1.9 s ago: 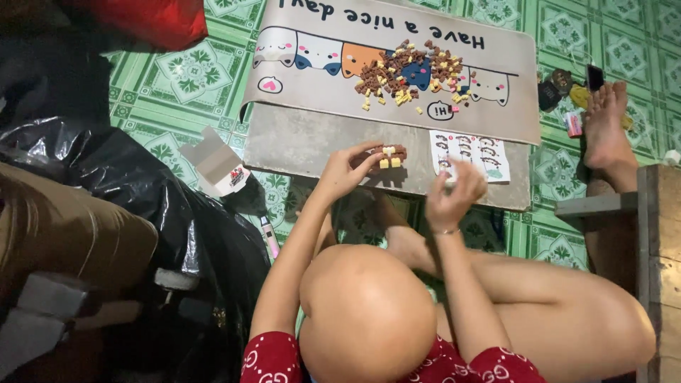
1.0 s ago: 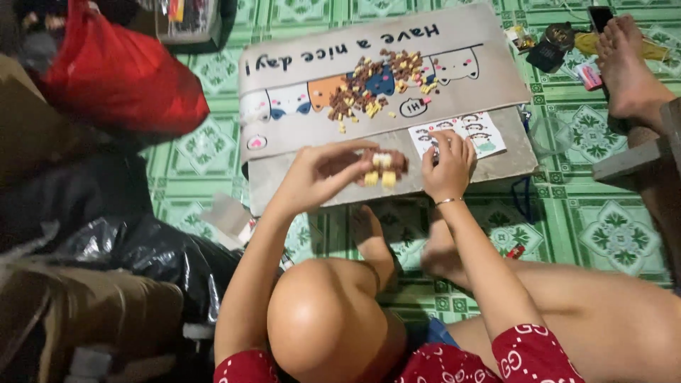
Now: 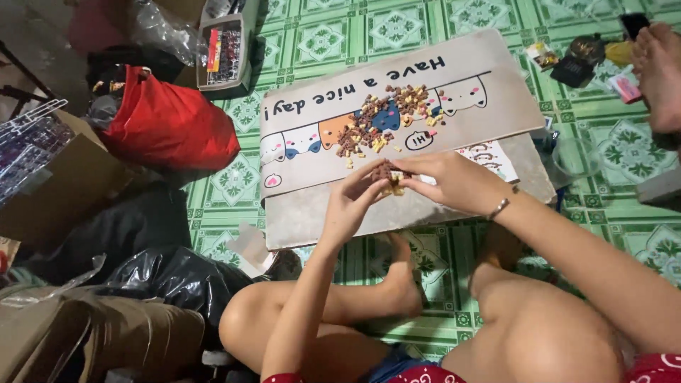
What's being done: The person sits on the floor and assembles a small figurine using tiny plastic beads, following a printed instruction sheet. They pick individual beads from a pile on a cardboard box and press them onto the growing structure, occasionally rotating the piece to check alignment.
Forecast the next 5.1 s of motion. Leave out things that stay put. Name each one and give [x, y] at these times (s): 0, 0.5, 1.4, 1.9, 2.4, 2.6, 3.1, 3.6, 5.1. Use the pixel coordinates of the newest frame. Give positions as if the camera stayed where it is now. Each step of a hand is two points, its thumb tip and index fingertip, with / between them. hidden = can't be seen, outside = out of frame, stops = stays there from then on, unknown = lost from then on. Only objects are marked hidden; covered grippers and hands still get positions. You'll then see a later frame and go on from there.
brown block figurine with yellow feet: [389, 180] [405, 190] stops
left hand: [390, 180]/[385, 156] [402, 193]/[400, 175] [400, 197]/[397, 182] [402, 204]/[396, 187] [400, 202]/[394, 186] [399, 203]/[393, 187] [405, 199]/[396, 184] [404, 200]/[395, 191] [398, 200]/[393, 191]
right hand: [406, 184]/[394, 167] [421, 195]/[408, 178] [431, 198]/[422, 177] [418, 195]/[415, 184] [416, 193]/[412, 183] [416, 194]/[411, 182] [417, 199]/[416, 190] [417, 202]/[415, 187] [419, 194]/[417, 189]

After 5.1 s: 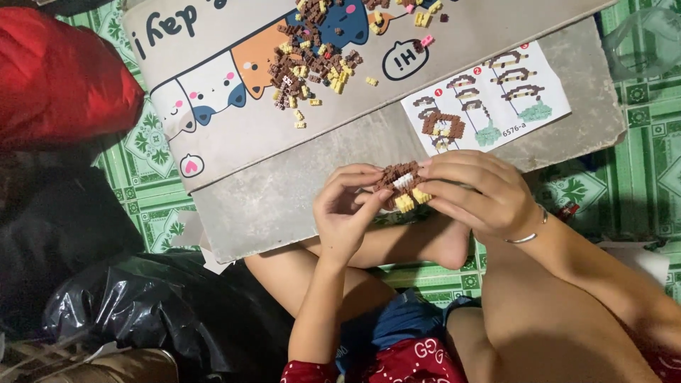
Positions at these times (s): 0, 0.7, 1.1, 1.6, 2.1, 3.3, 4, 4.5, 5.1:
brown block figurine with yellow feet: [403, 184] [393, 175] [403, 166] [401, 174] [402, 173] [403, 173] [403, 172] [402, 176] [410, 187]
brown and white block section: [442, 126] [442, 126] [440, 126] [404, 163] [402, 162] [403, 161] [402, 159] [403, 164] [409, 177]
left hand: [389, 192]/[379, 179] [379, 178]/[372, 166] [388, 177]/[381, 160] [388, 177]/[385, 153] [386, 177]/[385, 159] [389, 180]/[391, 166] [387, 188]/[399, 170] [394, 180]/[392, 162] [404, 190]/[392, 168]
right hand: [424, 193]/[420, 187] [447, 145]/[449, 103] [441, 136]/[438, 114] [410, 171]/[406, 154] [413, 171]/[405, 156] [416, 177]/[407, 169] [412, 179]/[406, 173] [411, 183]/[406, 175] [413, 191]/[411, 156]

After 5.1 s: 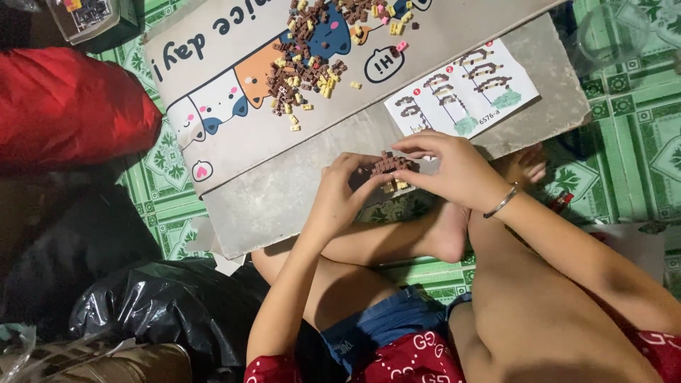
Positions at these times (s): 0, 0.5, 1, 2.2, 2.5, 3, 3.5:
brown block figurine with yellow feet: [395, 176] [389, 184] [386, 181] [381, 180] [381, 175] [384, 188] [385, 187]
brown and white block section: [393, 165] [389, 179] [386, 178] [381, 177] [381, 169] [382, 175] [384, 175]
left hand: [390, 178]/[379, 160] [386, 196]/[377, 167] [386, 194]/[376, 168] [381, 190]/[377, 165] [373, 189]/[366, 155] [381, 197]/[375, 171] [375, 197]/[372, 179]
right hand: [397, 177]/[394, 147] [397, 191]/[389, 165] [397, 189]/[385, 163] [391, 189]/[387, 164] [396, 179]/[390, 153] [394, 165]/[389, 162] [401, 200]/[381, 160]

